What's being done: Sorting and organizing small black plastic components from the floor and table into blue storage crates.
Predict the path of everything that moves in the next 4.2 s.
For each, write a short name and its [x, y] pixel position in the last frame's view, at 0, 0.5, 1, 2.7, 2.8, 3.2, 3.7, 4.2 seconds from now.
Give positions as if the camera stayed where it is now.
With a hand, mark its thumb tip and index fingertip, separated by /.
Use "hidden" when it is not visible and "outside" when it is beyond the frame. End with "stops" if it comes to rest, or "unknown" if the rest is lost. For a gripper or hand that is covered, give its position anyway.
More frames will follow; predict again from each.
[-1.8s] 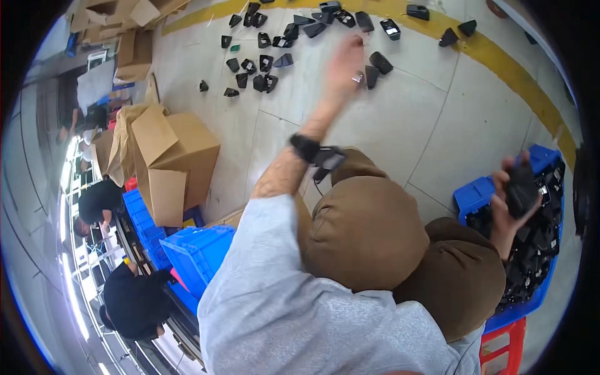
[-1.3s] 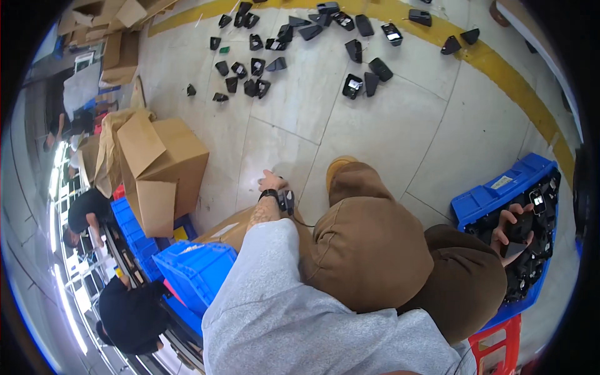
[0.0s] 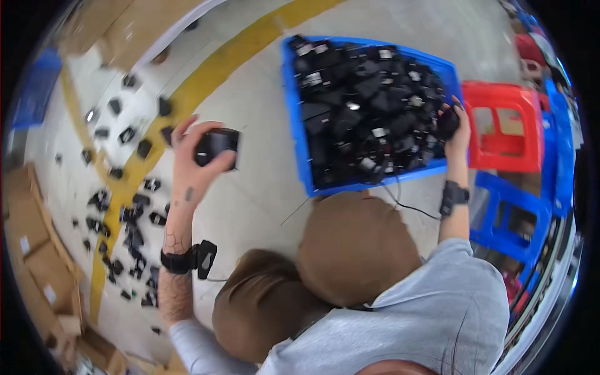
black plastic housing: [448, 122] [437, 127] [466, 119] hidden hidden hidden hidden hidden
black plastic housing: [217, 148] [432, 106] hidden hidden hidden hidden hidden hidden
black plastic housing: [181, 197] [181, 197] [181, 197] [184, 240] [186, 241] [216, 267] [278, 183] [318, 122]
black plastic housing: [162, 210] [162, 210] [162, 210] [162, 210] [162, 210] [162, 210] [162, 210] [159, 235]
left hand: [229, 160]/[218, 135] [434, 110]/[422, 81] [381, 93]/[373, 65] [183, 274]/[170, 245] [187, 277]/[171, 247] [198, 272]/[197, 283] [257, 200]/[243, 179] [163, 232]/[154, 235]
right hand: [456, 108]/[450, 97] [425, 118]/[442, 89] [461, 105]/[466, 98] [318, 125]/[303, 114] [319, 126]/[304, 115] unknown

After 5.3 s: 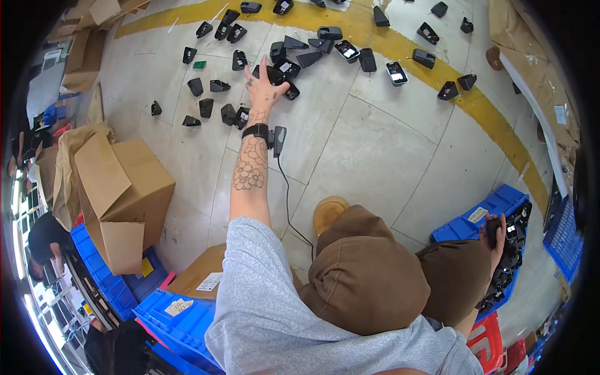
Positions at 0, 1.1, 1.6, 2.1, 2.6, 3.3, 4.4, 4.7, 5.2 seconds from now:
black plastic housing: [493, 231] [496, 289] hidden hidden hidden hidden hidden hidden hidden
black plastic housing: [267, 74] [513, 267] hidden hidden hidden hidden hidden hidden hidden
black plastic housing: [156, 109] [156, 109] [156, 109] [156, 109] [156, 109] [156, 109] [184, 83] [194, 76] hidden
left hand: [285, 83]/[267, 57] [490, 280]/[498, 284] [494, 270]/[505, 266] [221, 94]/[203, 78] [246, 115]/[229, 111] [174, 176]/[153, 169] [151, 106]/[147, 111] [209, 87]/[205, 83] [228, 102]/[219, 96]
right hand: [501, 230]/[502, 214] [495, 286]/[503, 287] [498, 270]/[508, 262] [520, 252]/[520, 236] [523, 267]/[522, 272] [494, 96]/[498, 86] [466, 55]/[466, 51] [425, 46]/[422, 51] [388, 42]/[383, 43]

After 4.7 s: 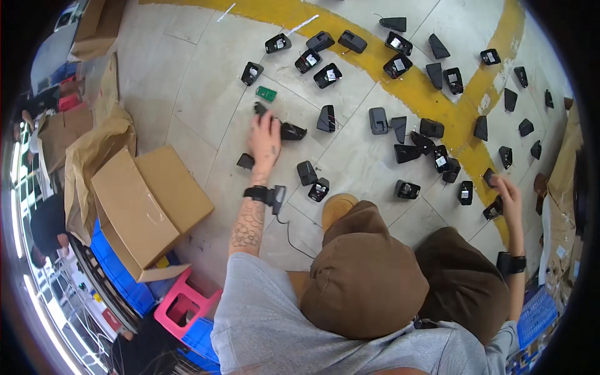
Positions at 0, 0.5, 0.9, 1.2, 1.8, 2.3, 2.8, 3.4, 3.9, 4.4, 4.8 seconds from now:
bunch of black plastic housings: hidden hidden hidden hidden [384, 122] [388, 117] [402, 139] [421, 129] [548, 228] [463, 338] hidden
left hand: [272, 122]/[265, 111] [295, 148]/[284, 135] [278, 83]/[269, 69] [272, 43]/[261, 36] [347, 79]/[344, 65] [372, 104]/[370, 87] [395, 131]/[384, 111] [421, 145]/[421, 130] [535, 225]/[543, 214] [463, 343]/[478, 341] [462, 340]/[475, 344]
right hand: [499, 181]/[494, 178] [477, 168]/[471, 162] [468, 127]/[480, 105] [449, 52]/[456, 36] [405, 72]/[404, 45] [406, 96]/[401, 79] [418, 128]/[432, 115] [435, 144]/[443, 139] [540, 231]/[545, 231] [468, 349]/[470, 347] [461, 355]/[458, 357]

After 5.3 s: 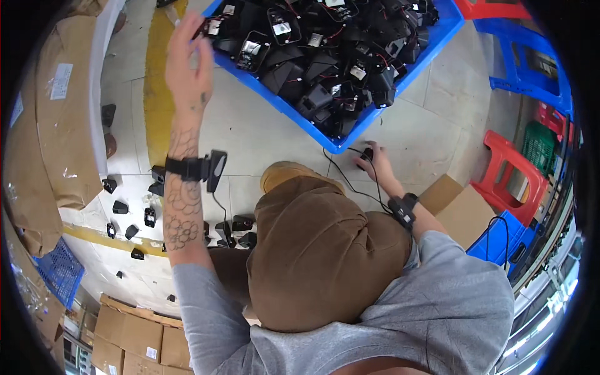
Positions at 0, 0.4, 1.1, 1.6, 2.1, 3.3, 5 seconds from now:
black plastic housing: [367, 154] [301, 202] [174, 5] [143, 88] [125, 123] outside hidden
black plastic housing: outside outside outside [137, 95] [135, 151] hidden hidden
bunch of black plastic housings: [159, 180] [159, 180] [171, 171] [176, 169] [181, 189] [263, 57] hidden
left hand: [210, 42]/[201, 12] [146, 183]/[140, 168] [190, 165]/[168, 161] [189, 173]/[179, 162] [201, 177]/[180, 181] [279, 77]/[266, 40] [189, 200]/[170, 213]
right hand: [361, 159]/[370, 145] [321, 172]/[309, 159] outside [138, 86]/[121, 80] [130, 127]/[116, 119] outside [176, 191]/[176, 188]

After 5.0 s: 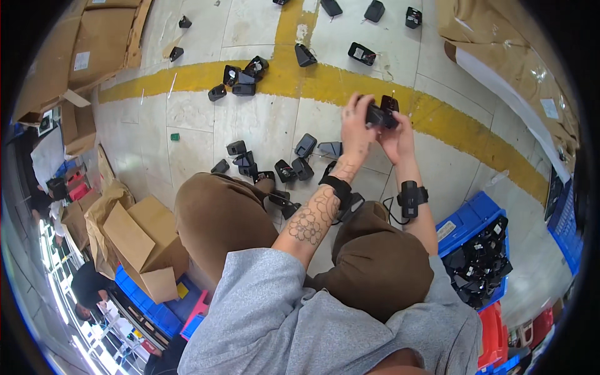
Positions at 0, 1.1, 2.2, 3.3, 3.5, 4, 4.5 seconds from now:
bunch of black plastic housings: [382, 114] [396, 150] hidden hidden hidden hidden hidden
bunch of black plastic housings: [306, 145] [318, 149] [386, 141] hidden hidden hidden hidden
bunch of black plastic housings: hidden [323, 205] [323, 205] [323, 205] [323, 205] [302, 176] [322, 152]
bunch of black plastic housings: [241, 157] [241, 157] [241, 157] [241, 157] [241, 157] [235, 150] [251, 149]
left hand: [373, 124]/[366, 95] [325, 152]/[314, 139] [388, 119]/[386, 108] [244, 164]/[237, 125] [252, 180]/[234, 140] [262, 175]/[259, 144] [274, 164]/[263, 141]
right hand: [389, 114]/[382, 106] [423, 145]/[398, 126] [505, 261]/[508, 254] [399, 197]/[411, 168] [340, 219]/[311, 193] [317, 197]/[300, 178] [329, 175]/[320, 151]

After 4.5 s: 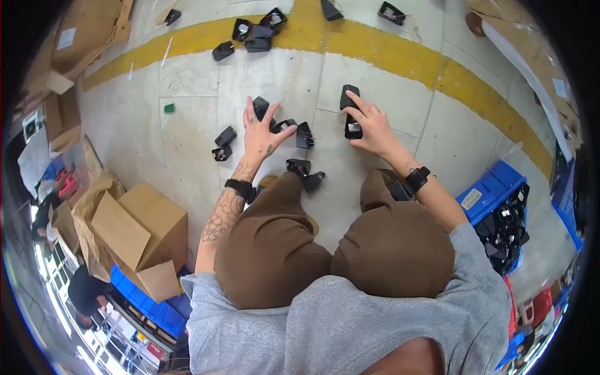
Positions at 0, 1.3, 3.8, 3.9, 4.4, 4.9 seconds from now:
bunch of black plastic housings: [352, 112] [510, 283] hidden hidden hidden hidden
black plastic housing: [305, 136] [305, 136] [305, 136] [305, 136] [328, 140] [348, 125]
bunch of black plastic housings: [303, 172] [303, 172] [303, 172] [303, 172] [308, 160] [217, 141]
left hand: [291, 131]/[277, 104] [266, 129]/[260, 108] [257, 142]/[244, 120] [293, 181]/[286, 155] [310, 172]/[305, 152] [220, 143]/[207, 137]
right hand: [355, 140]/[346, 113] [514, 273]/[515, 278] [330, 180]/[301, 154] [313, 168]/[288, 143] [333, 138]/[320, 128] [345, 133]/[346, 115]

